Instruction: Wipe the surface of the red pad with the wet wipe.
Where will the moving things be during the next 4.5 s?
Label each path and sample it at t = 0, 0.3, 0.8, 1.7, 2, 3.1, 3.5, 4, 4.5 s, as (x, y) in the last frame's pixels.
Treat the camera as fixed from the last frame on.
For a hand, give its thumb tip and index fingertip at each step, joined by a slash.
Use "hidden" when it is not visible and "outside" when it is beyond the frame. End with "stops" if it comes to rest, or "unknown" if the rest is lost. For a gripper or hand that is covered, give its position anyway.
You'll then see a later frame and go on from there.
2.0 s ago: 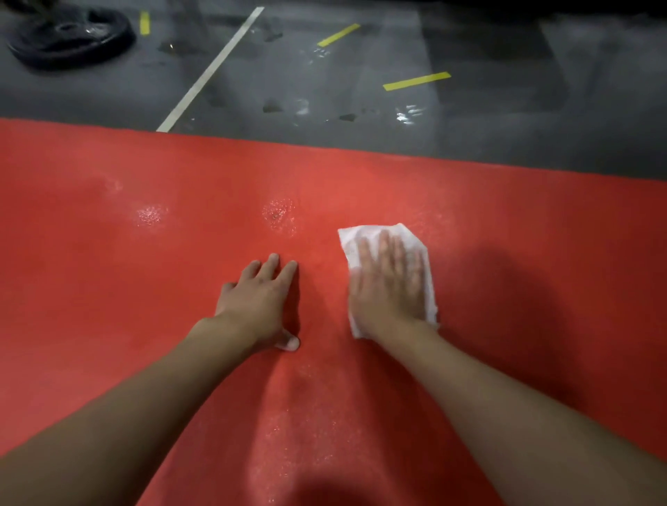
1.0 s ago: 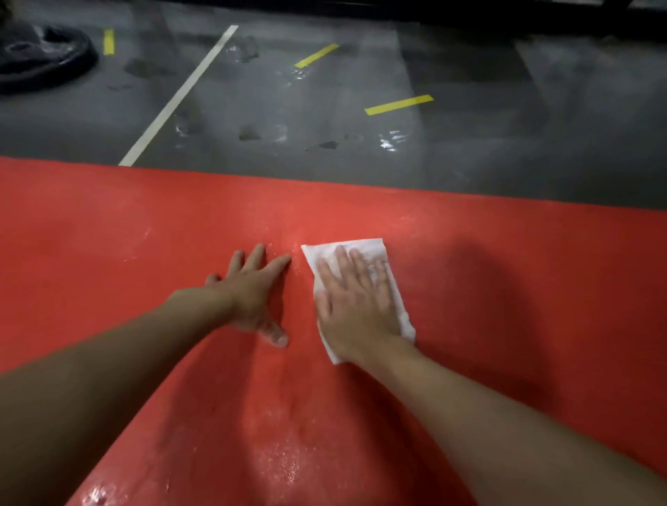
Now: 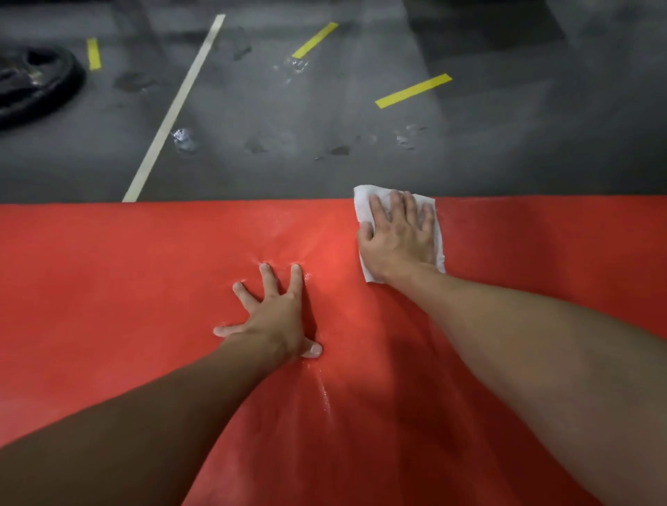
white wet wipe: (399, 234) (377, 256) (377, 256) (383, 191) (344, 269) (398, 231) (376, 221) (315, 248) (353, 249)
left hand: (319, 355)/(300, 262) (320, 352)/(299, 260) (328, 350)/(297, 262) (287, 341)/(282, 246) (285, 343)/(284, 249) (250, 323)/(277, 237) (256, 319)/(275, 223) (251, 322)/(264, 233) (256, 322)/(260, 250)
right hand: (368, 224)/(376, 196) (343, 251)/(358, 224) (399, 259)/(429, 254) (385, 197)/(389, 184) (364, 277)/(361, 264) (358, 220)/(373, 198) (337, 210)/(349, 187) (280, 260)/(280, 231) (319, 255)/(316, 225)

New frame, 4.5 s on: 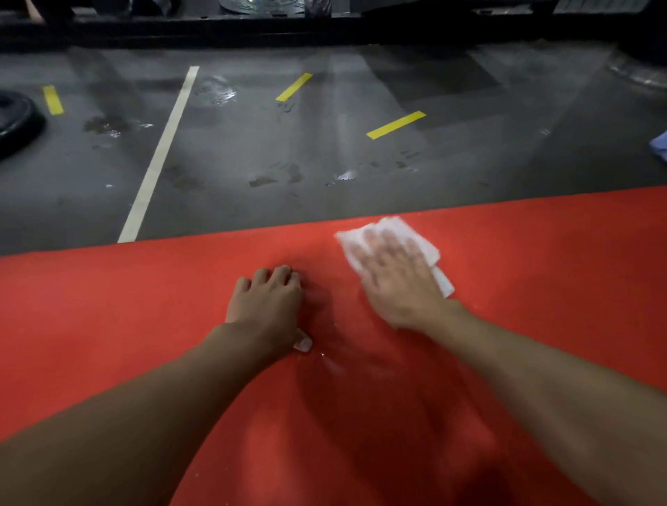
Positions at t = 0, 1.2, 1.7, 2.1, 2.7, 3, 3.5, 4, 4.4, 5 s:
white wet wipe: (396, 261) (413, 352) (410, 343) (417, 380) (422, 439) (442, 448) (485, 483) outside outside outside
left hand: (310, 352)/(298, 274) (338, 416)/(319, 295) (337, 406)/(320, 293) (362, 433)/(341, 326) (360, 465)/(343, 378) outside/(337, 410) outside/(339, 450) outside/(344, 492) outside outside
right hand: (363, 271)/(351, 243) (367, 359)/(367, 315) (362, 358)/(363, 318) (372, 416)/(357, 367) (372, 473)/(357, 409) (392, 481)/(381, 411) (432, 488)/(425, 421) outside outside outside

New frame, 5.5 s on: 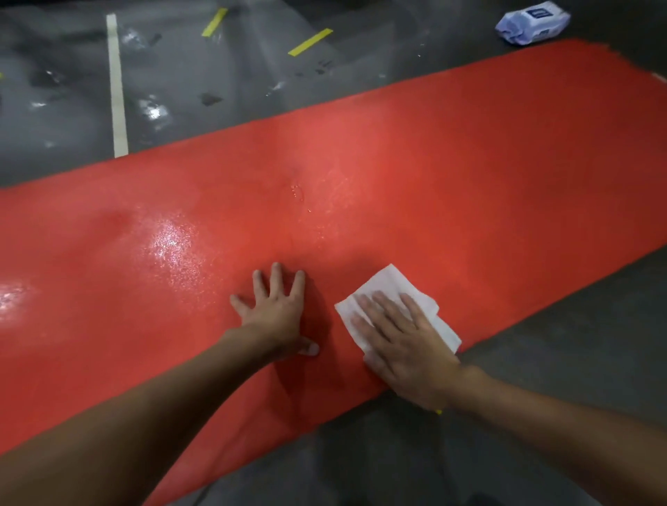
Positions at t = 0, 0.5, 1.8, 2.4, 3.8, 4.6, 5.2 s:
white wet wipe: (396, 317) (395, 296) (363, 272) (349, 255) (317, 229) (310, 208) (307, 187)
left hand: (315, 350)/(298, 266) (297, 349)/(292, 268) (266, 311)/(261, 258) (266, 315)/(251, 250) (250, 250)/(235, 214) (246, 253)/(226, 186) (248, 246)/(231, 185)
right hand: (368, 351)/(358, 319) (371, 314)/(359, 286) (331, 296)/(324, 263) (320, 276)/(315, 247) (300, 249)/(287, 231) (280, 232)/(274, 210) (280, 206)/(275, 189)

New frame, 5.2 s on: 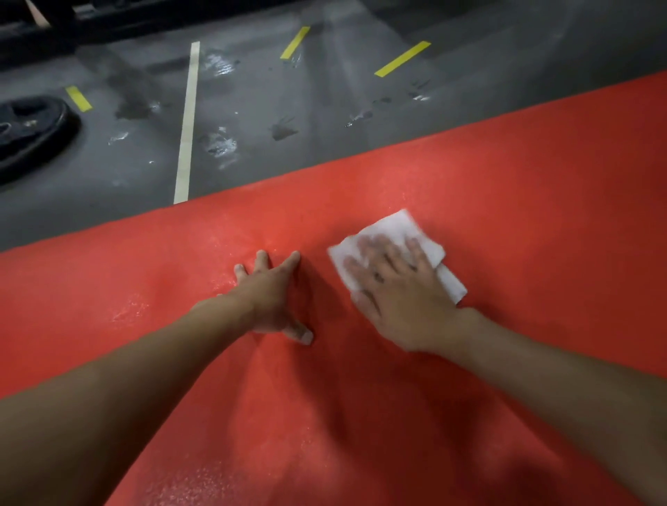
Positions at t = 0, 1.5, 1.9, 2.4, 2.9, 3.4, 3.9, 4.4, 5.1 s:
white wet wipe: (396, 263) (365, 188) (322, 189) (341, 181) (327, 208) (332, 227) (357, 226) (340, 264) (366, 268)
left hand: (309, 342)/(295, 249) (306, 324)/(290, 227) (306, 323)/(290, 227) (305, 324)/(288, 229) (306, 324)/(277, 230) (306, 322)/(264, 234) (307, 316)/(269, 256) (312, 346)/(271, 255) (294, 433)/(279, 311)
right hand: (357, 292)/(350, 259) (329, 197)/(330, 175) (294, 202)/(286, 186) (311, 190)/(309, 169) (303, 223)/(290, 207) (296, 243)/(290, 219) (323, 241)/(317, 217) (305, 294)/(294, 268) (328, 287)/(319, 256)

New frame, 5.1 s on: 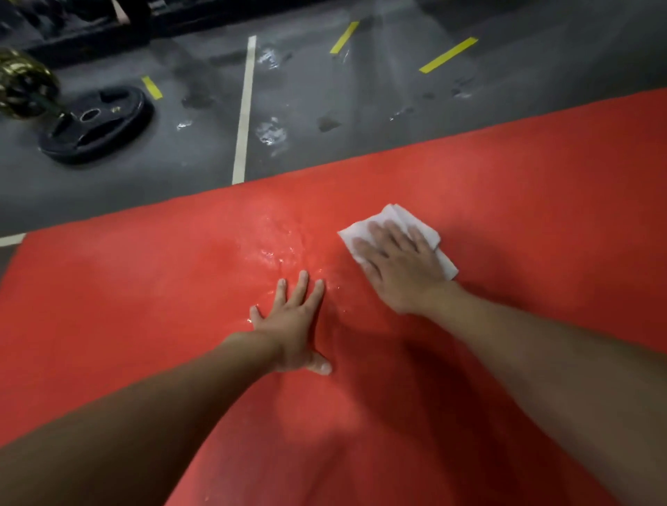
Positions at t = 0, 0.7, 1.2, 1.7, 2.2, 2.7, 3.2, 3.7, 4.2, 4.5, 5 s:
white wet wipe: (397, 248) (378, 309) (405, 306) (379, 357) (418, 378) (410, 428) (413, 487) (391, 487) (318, 492) (332, 458) (366, 405)
left hand: (326, 376)/(320, 279) (333, 421)/(328, 323) (331, 414)/(315, 321) (334, 414)/(315, 322) (324, 442)/(307, 345) (307, 469)/(305, 350) (306, 465)/(305, 358) (282, 441)/(290, 357) (263, 434)/(251, 339) (262, 440)/(256, 342) (262, 440)/(256, 341)
right hand: (362, 261)/(356, 236) (341, 324)/(338, 287) (368, 314)/(365, 281) (337, 384)/(332, 343) (374, 380)/(379, 337) (369, 455)/(365, 401) (357, 504)/(371, 443) outside/(344, 451) outside/(272, 485) (286, 494)/(290, 437) (323, 418)/(332, 369)

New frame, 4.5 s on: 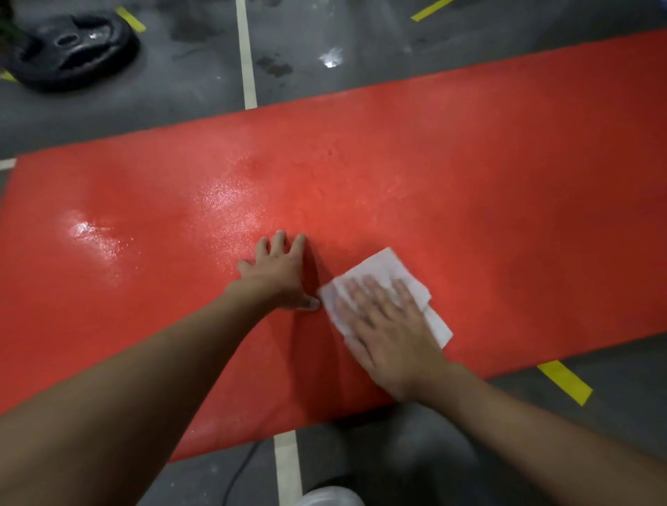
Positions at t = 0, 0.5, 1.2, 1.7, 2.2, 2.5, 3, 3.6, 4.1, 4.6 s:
white wet wipe: (385, 305) (408, 264) (390, 247) (379, 231) (362, 224) (358, 216) (371, 189) (361, 184) (343, 186) (365, 160)
left hand: (318, 307)/(302, 232) (317, 308)/(302, 232) (318, 308)/(302, 233) (303, 292)/(295, 216) (304, 294)/(293, 219) (303, 271)/(289, 221) (300, 274)/(284, 199) (304, 254)/(286, 204) (308, 230)/(284, 195) (298, 219)/(276, 175)
right hand: (351, 332)/(344, 300) (376, 275)/(373, 246) (353, 256)/(353, 227) (353, 245)/(341, 224) (330, 238)/(327, 211) (328, 230)/(321, 204) (341, 197)/(336, 176) (333, 191)/(326, 173) (316, 202)/(307, 183) (334, 164)/(335, 144)

